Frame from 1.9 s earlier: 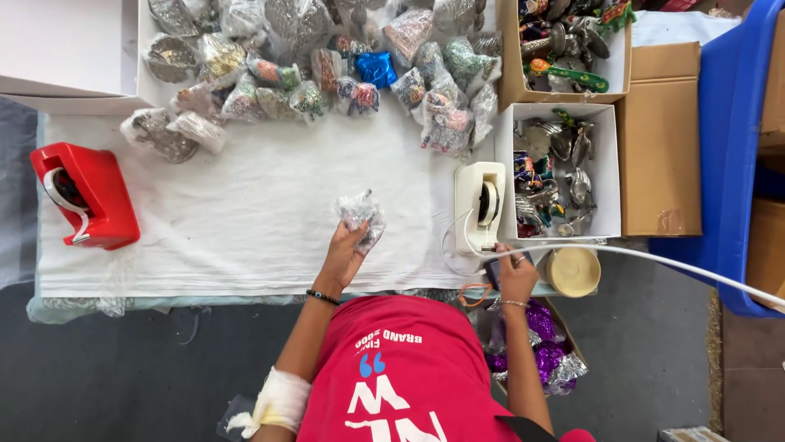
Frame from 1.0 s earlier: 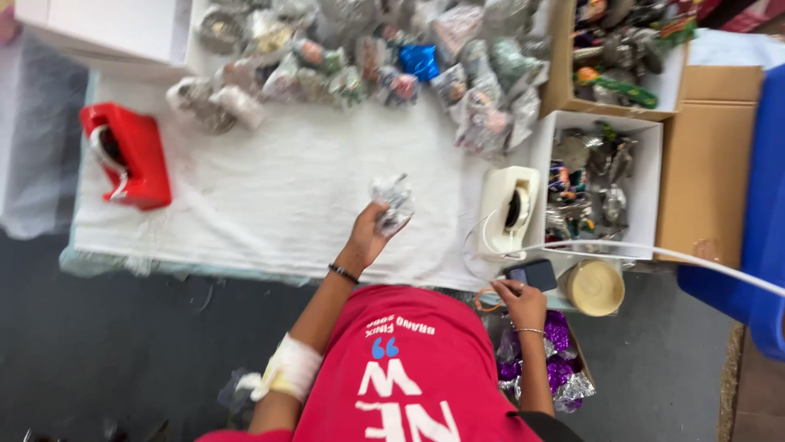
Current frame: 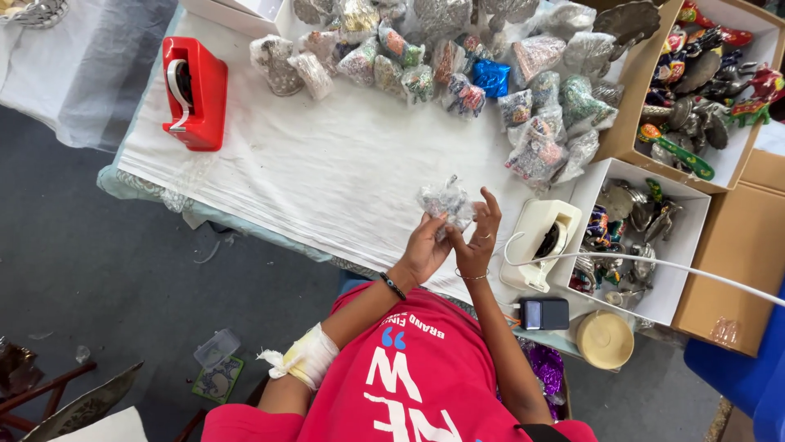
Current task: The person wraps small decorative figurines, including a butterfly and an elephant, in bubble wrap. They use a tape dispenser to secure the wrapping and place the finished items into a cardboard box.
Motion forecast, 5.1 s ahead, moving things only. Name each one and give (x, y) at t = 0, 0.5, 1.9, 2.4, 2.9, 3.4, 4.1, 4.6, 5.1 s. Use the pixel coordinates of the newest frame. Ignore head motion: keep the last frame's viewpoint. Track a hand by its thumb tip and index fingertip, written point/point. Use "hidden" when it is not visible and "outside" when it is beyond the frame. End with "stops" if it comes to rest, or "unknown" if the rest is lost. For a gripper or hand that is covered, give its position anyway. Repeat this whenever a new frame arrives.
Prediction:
bubble-wrapped colorful figurine: (446, 205) (452, 196) (453, 216) (437, 211) (432, 209) (422, 217) (430, 237) (433, 239) (440, 243)
left hand: (443, 218)/(450, 213) (453, 221)/(452, 201) (433, 232)/(434, 218) (411, 230)/(424, 217) (415, 224)/(414, 223) (417, 230)/(409, 191) (426, 223)/(430, 216) (430, 226)/(434, 220) (419, 218)/(426, 220)
right hand: (446, 227)/(475, 205) (485, 200)/(494, 181) (456, 253)/(461, 236) (549, 288)/(546, 286) (539, 307)/(532, 306) (529, 307)/(540, 311) (423, 263)/(424, 255) (419, 253)/(462, 207) (434, 252)/(445, 228)

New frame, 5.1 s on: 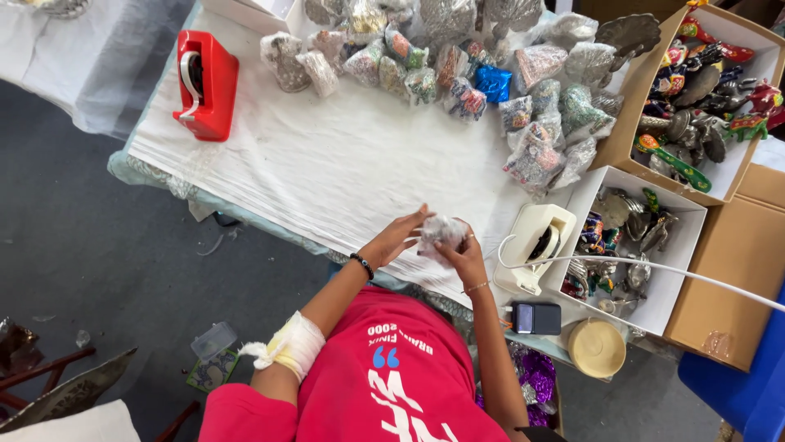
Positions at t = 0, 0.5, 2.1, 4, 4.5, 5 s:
bubble-wrapped colorful figurine: (442, 237) (429, 219) (526, 121) stops
metal elephant figurine: hidden hidden hidden (667, 147) (579, 195) (418, 191)
left hand: (422, 214)/(429, 216) (418, 219)/(421, 206) (421, 236)/(427, 240) unknown
right hand: (436, 247)/(447, 224) (441, 239)/(451, 217) (687, 425)/(684, 380) (688, 133)/(674, 140) (609, 195)/(593, 189) (618, 305)/(622, 299)

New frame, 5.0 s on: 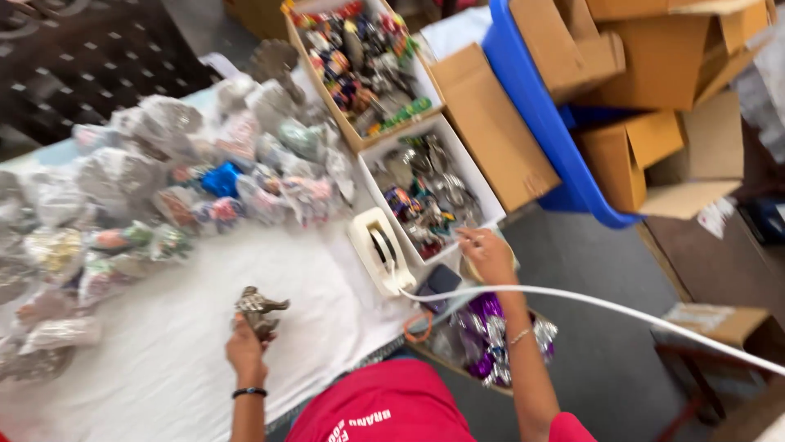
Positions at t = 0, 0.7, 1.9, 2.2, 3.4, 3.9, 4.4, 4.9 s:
clear bubble wrap sheet: hidden hidden (475, 327) (462, 330) (281, 269) (197, 273) (218, 294) (214, 304)
left hand: (239, 311)/(264, 322) (236, 334)/(242, 331) (480, 355)/(464, 332) (460, 341)/(459, 341) (243, 303)/(257, 300) (257, 319)/(265, 307) (276, 343)/(261, 329) (267, 347)/(261, 339)
right hand: (459, 244)/(457, 235) (427, 327)/(426, 321) (480, 344)/(478, 337) (474, 333)/(484, 303) (450, 320)/(460, 296) (425, 331)/(417, 320) (301, 296)/(306, 278) (275, 292)/(289, 299)

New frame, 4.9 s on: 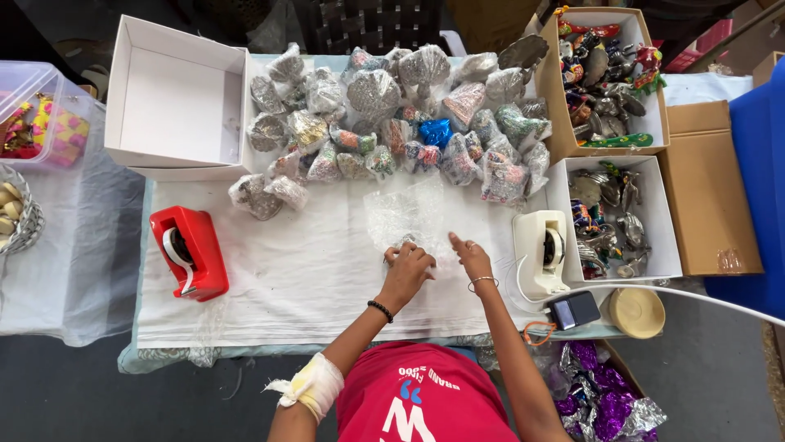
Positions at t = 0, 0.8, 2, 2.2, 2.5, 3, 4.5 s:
clear bubble wrap sheet: (411, 221) (412, 229) (419, 235) (423, 252) (426, 246) (421, 249) (418, 244)
left hand: (433, 275)/(433, 265) (417, 291)/(414, 291) (434, 261)/(435, 257) (422, 260)/(433, 262) (424, 268)/(417, 265) (379, 239)/(379, 242) (385, 238)/(381, 239)
right hand: (450, 236)/(450, 250) (458, 227)/(457, 233) (464, 239)/(460, 237) (445, 260)/(446, 239) (450, 263)/(451, 256) (453, 265)/(457, 260) (453, 253)/(458, 251)

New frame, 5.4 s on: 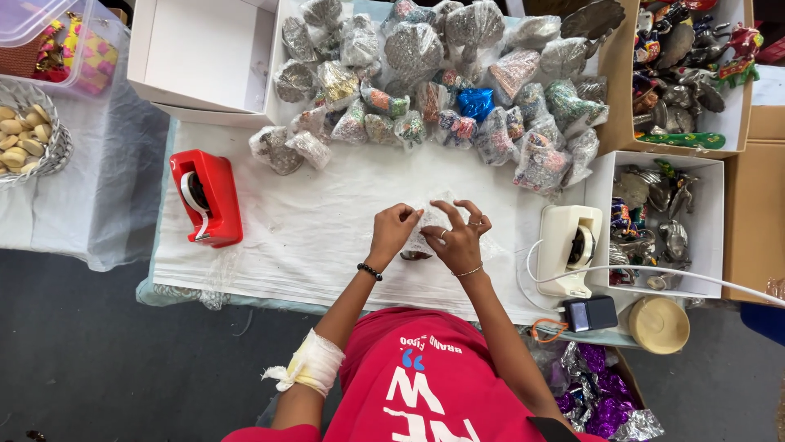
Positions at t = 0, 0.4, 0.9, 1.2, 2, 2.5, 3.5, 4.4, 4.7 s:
clear bubble wrap sheet: (432, 223) (433, 222) (419, 219) (412, 231) (414, 242) (424, 235) (417, 251) (424, 255) (427, 259)
left hand: (420, 210)/(413, 218) (402, 204)/(395, 212) (365, 193)/(362, 197) (350, 215)/(351, 220) (358, 236)/(358, 242) (352, 232)/(358, 228) (364, 268)/(368, 265) (403, 281)/(407, 253) (404, 280)/(408, 252)
right hand: (425, 236)/(425, 234) (430, 249)/(432, 247) (448, 279)/(452, 274) (638, 348)/(621, 334) (631, 340)/(628, 351) (597, 362)/(570, 377) (452, 292)/(454, 281) (419, 312)/(419, 303) (435, 325)/(434, 322)

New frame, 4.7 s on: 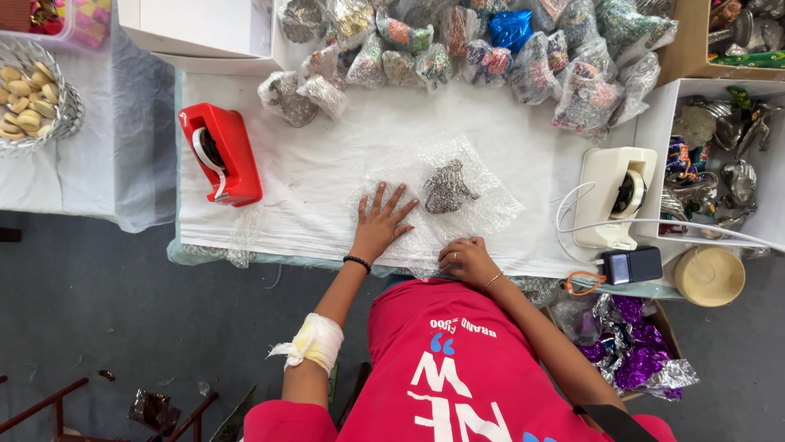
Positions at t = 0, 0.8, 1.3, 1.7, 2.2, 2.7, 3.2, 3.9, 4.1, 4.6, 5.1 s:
metal elephant figurine: (448, 188) (448, 188) (448, 188) (448, 188) (448, 188) (445, 169) (488, 169) (457, 166) (451, 163) (435, 168) (441, 168)
clear bubble wrap sheet: (438, 206) (438, 211) (454, 204) (449, 198) (441, 166) (421, 115) (420, 123) (443, 167) (435, 163) stops
left hand: (414, 228)/(418, 200) (416, 229)/(419, 200) (425, 246)/(428, 213) (422, 240)/(426, 233) (365, 151)/(372, 153) (441, 157)/(413, 127) (449, 174)/(438, 155) (436, 198)/(417, 135) (404, 184)/(387, 134) (380, 168)/(349, 163) (385, 189)/(375, 200)
right hand: (446, 273)/(444, 271) (467, 278)/(465, 272) (517, 256)/(523, 232) (514, 214)/(513, 209) (514, 136)/(508, 131) (462, 164)/(473, 148) (478, 181)/(498, 172) (457, 171)/(464, 156) (451, 173)/(461, 151) (438, 176)/(440, 154) (444, 174)/(443, 152)

